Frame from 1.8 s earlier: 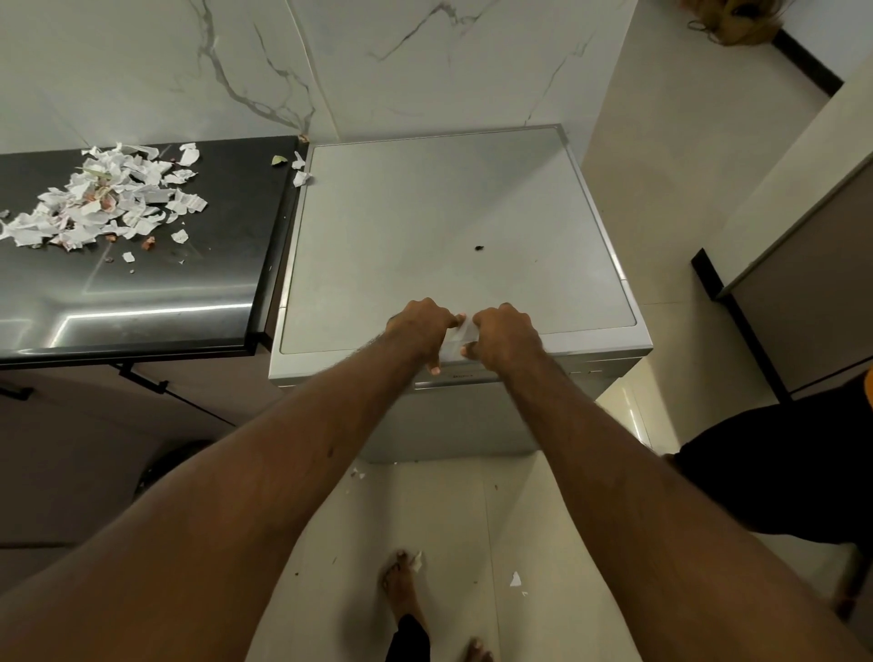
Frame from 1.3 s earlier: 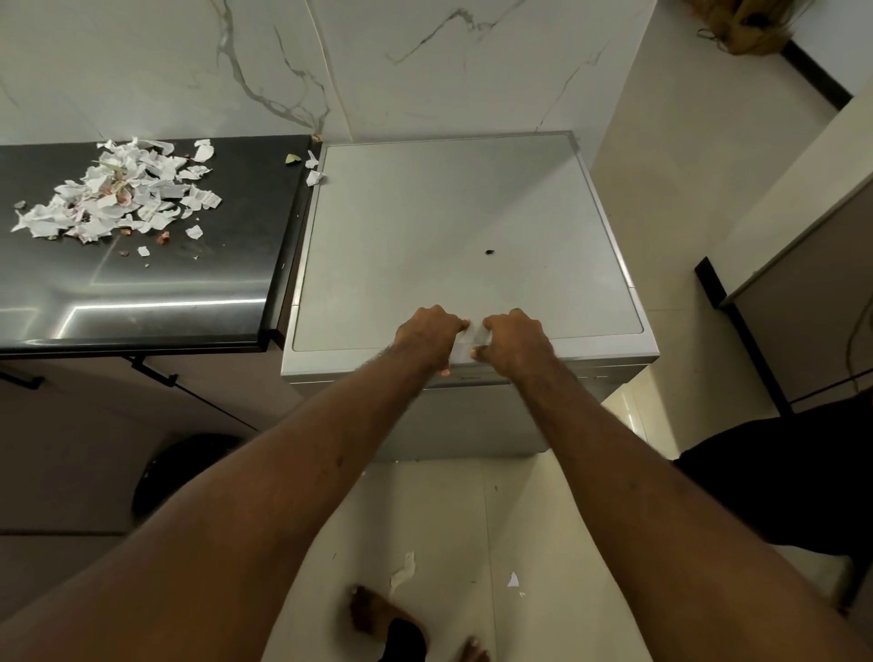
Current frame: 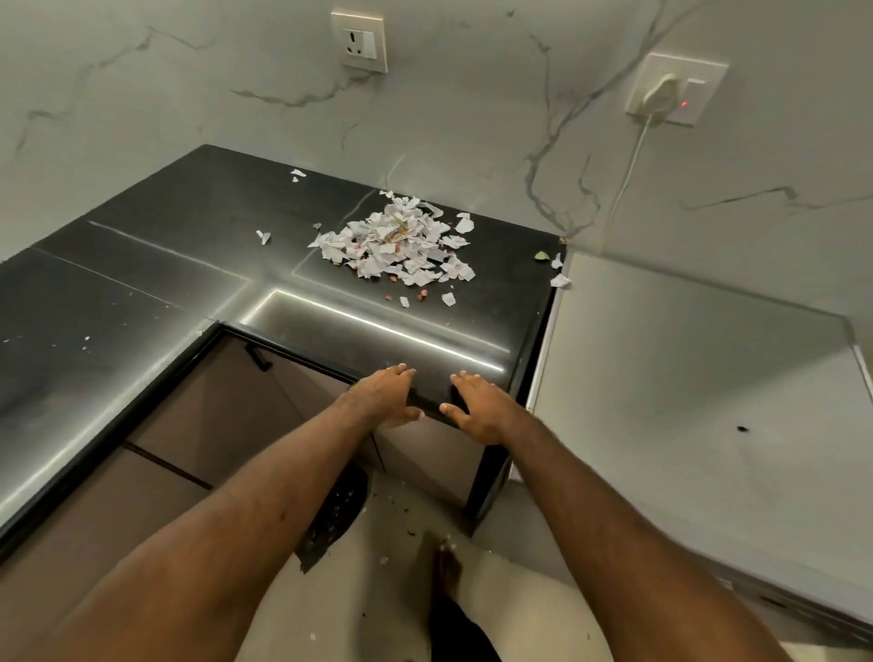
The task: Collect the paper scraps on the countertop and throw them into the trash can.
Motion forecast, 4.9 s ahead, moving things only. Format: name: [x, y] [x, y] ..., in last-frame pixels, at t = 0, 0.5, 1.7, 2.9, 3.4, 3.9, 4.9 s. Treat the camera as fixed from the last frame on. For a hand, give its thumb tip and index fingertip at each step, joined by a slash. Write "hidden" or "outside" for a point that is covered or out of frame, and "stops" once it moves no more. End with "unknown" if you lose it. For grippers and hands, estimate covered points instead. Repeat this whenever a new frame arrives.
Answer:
left hand: [424, 412]/[413, 364] [412, 355]/[417, 300] [416, 320]/[428, 302] [425, 318]/[432, 300] [422, 317]/[429, 301] [431, 310]/[431, 295] [385, 264]/[361, 239]
right hand: [444, 407]/[456, 371] [428, 321]/[434, 296] [509, 268]/[518, 252] [520, 259]/[539, 253] [535, 266]/[539, 245] [556, 262]/[558, 264] [435, 247]/[450, 236]

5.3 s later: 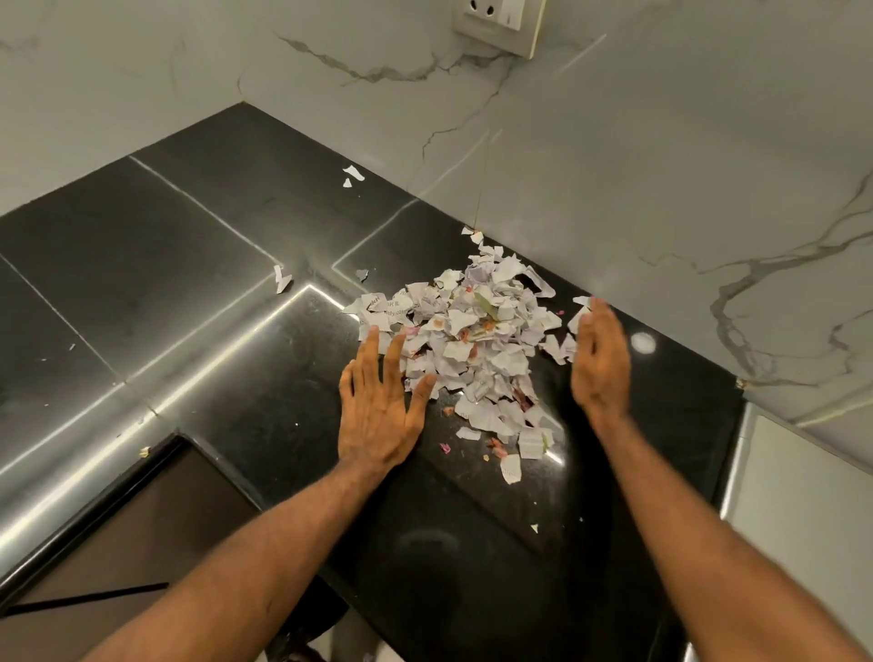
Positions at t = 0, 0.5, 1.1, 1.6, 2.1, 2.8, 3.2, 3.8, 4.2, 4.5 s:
pile of torn paper scraps: [471, 341] [449, 348] [436, 332] [429, 332] [440, 349] [443, 352] [428, 384] [432, 384] [426, 387] [422, 389]
left hand: [429, 376]/[398, 330] [423, 368]/[386, 324] [416, 363]/[383, 320] [347, 288]/[314, 277] [392, 328]/[365, 292] [397, 329]/[367, 294] [396, 328]/[369, 293] [388, 326]/[358, 291] [378, 321]/[347, 289] [357, 297]/[338, 268]
right hand: [587, 312]/[595, 299] [512, 343]/[512, 322] [452, 372]/[496, 351] [438, 374]/[485, 352] [497, 392]/[522, 365] [493, 250]/[499, 246] [442, 283]/[433, 284] [445, 248]/[454, 237] [481, 262]/[454, 265] [446, 276]/[440, 275]

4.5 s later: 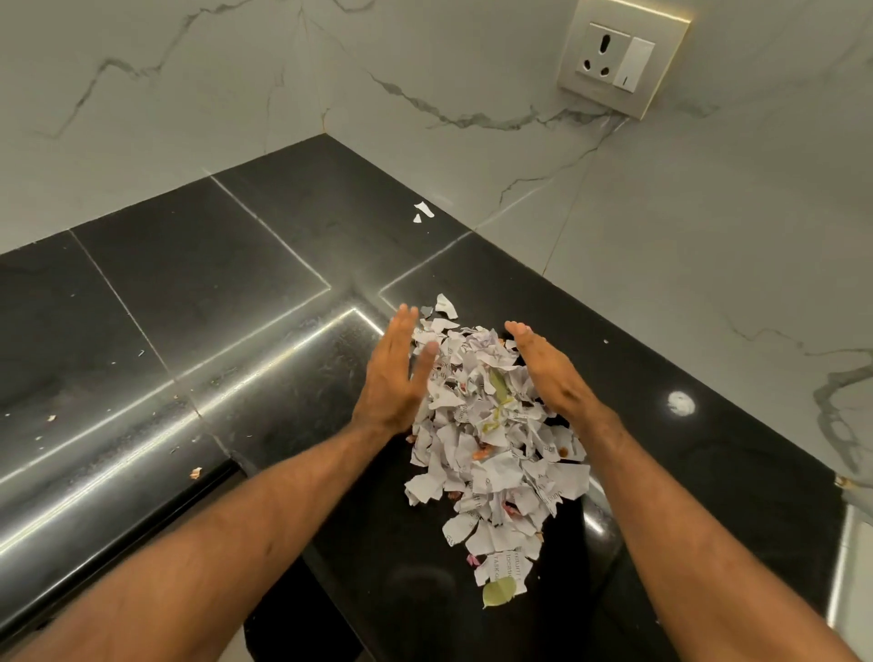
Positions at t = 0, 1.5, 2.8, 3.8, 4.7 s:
pile of torn paper scraps: [488, 444] [497, 447] [494, 416] [491, 415] [501, 407]
left hand: [432, 338]/[412, 305] [412, 311]/[395, 282] [479, 443]/[473, 391] [432, 497]/[465, 450] [435, 489]/[449, 473]
right hand: [522, 326]/[510, 322] [455, 312]/[434, 322] [459, 515]/[517, 453] [486, 506]/[464, 451] [487, 496]/[471, 488]

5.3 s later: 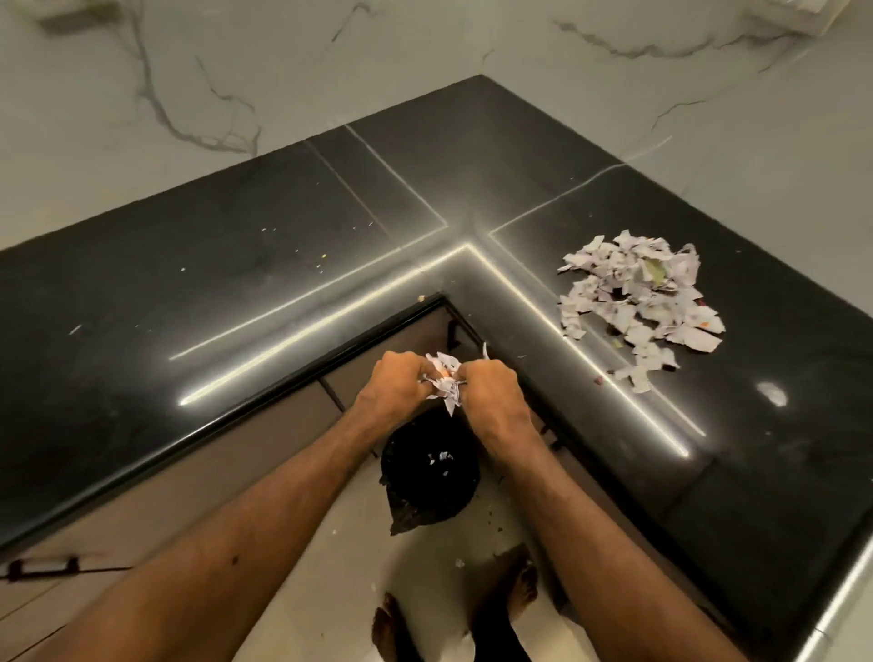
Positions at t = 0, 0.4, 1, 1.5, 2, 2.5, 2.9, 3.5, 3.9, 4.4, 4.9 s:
pile of torn paper scraps: [638, 298] [638, 298] [638, 298] [638, 298] [638, 298] [625, 301] [612, 313] [609, 333] [622, 353] [617, 351] [620, 346]
handful of paper scraps: [445, 381] [431, 430] [432, 454] [431, 463] stops
left hand: [437, 391]/[437, 384] [422, 434]/[421, 433] [424, 454]/[415, 434] [433, 398]/[445, 390] [577, 300]/[573, 290] [603, 276]/[580, 253] [604, 278]/[571, 249] [598, 273]/[562, 245] [589, 277]/[561, 258] [599, 284]/[585, 268] [604, 287]/[592, 273]
right hand: [461, 389]/[457, 389] [439, 427]/[441, 433] [429, 452]/[433, 439] [444, 398]/[444, 402] [550, 353]/[546, 323] [722, 237]/[696, 247] [658, 231]/[638, 232] [598, 224]/[568, 241] [701, 210]/[641, 236] [729, 299]/[714, 296] [684, 344]/[714, 326]

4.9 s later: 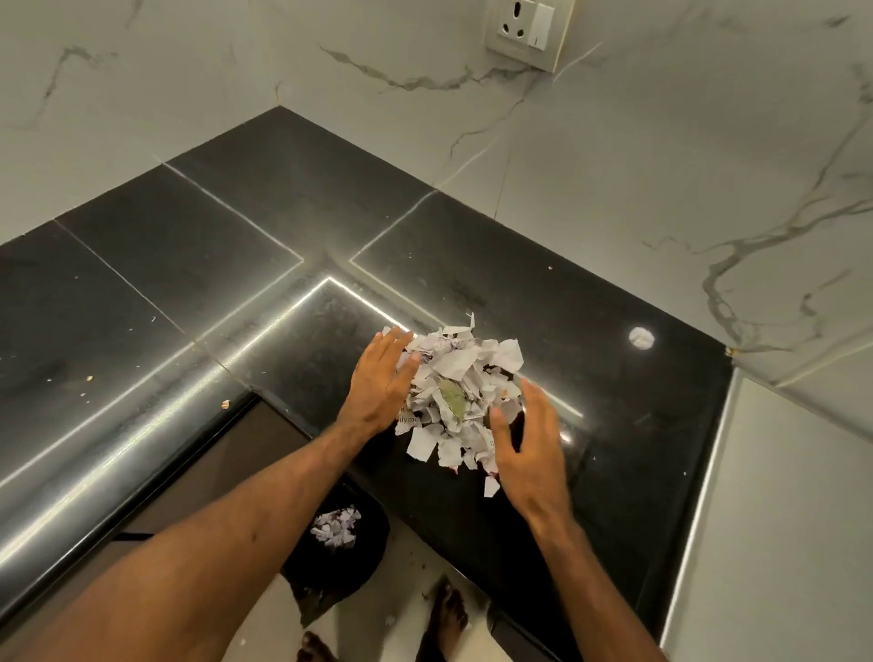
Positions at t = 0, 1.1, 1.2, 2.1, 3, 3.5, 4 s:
pile of torn paper scraps: [456, 399] [450, 381] [451, 377] [429, 401] stops
handful of paper scraps: hidden hidden hidden [411, 369] [318, 522] [331, 524] [334, 537]
left hand: [415, 354]/[409, 332] [440, 425]/[449, 383] [443, 419]/[449, 395] [371, 392]/[394, 382] [286, 530]/[292, 533] [309, 536]/[304, 520] [283, 549]/[276, 529]
right hand: [492, 410]/[521, 376] [454, 408]/[451, 384] [456, 408]/[454, 390] [416, 394]/[400, 383] [305, 523]/[313, 519] [322, 535]/[328, 510] [274, 529]/[308, 503]

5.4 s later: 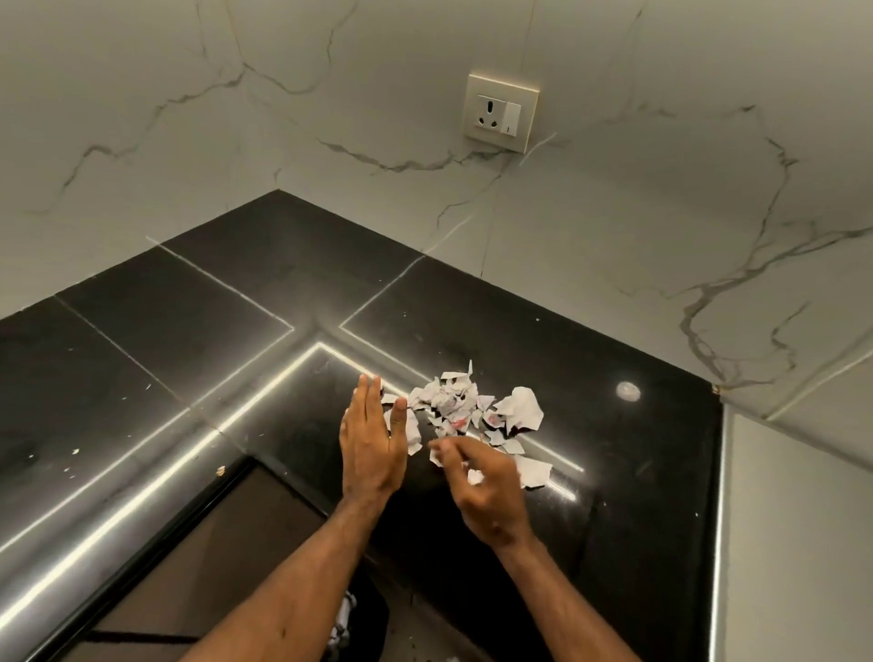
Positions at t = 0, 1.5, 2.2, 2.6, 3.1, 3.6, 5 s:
pile of torn paper scraps: [467, 418] [455, 466] [449, 446] [450, 452] [439, 457] [449, 431] [449, 431]
handful of paper scraps: hidden hidden hidden hidden hidden [443, 459] [245, 605]
left hand: [398, 400]/[376, 377] [417, 406]/[415, 385] [425, 419]/[427, 400] [437, 464]/[412, 414] [423, 514]/[428, 417] [432, 467]/[432, 452] [223, 620]/[235, 599]
right hand: [447, 441]/[436, 440] [497, 424]/[495, 404] [454, 453]/[495, 432] [473, 494]/[500, 453] [442, 489]/[453, 411] [451, 457]/[447, 451] [254, 620]/[237, 620]

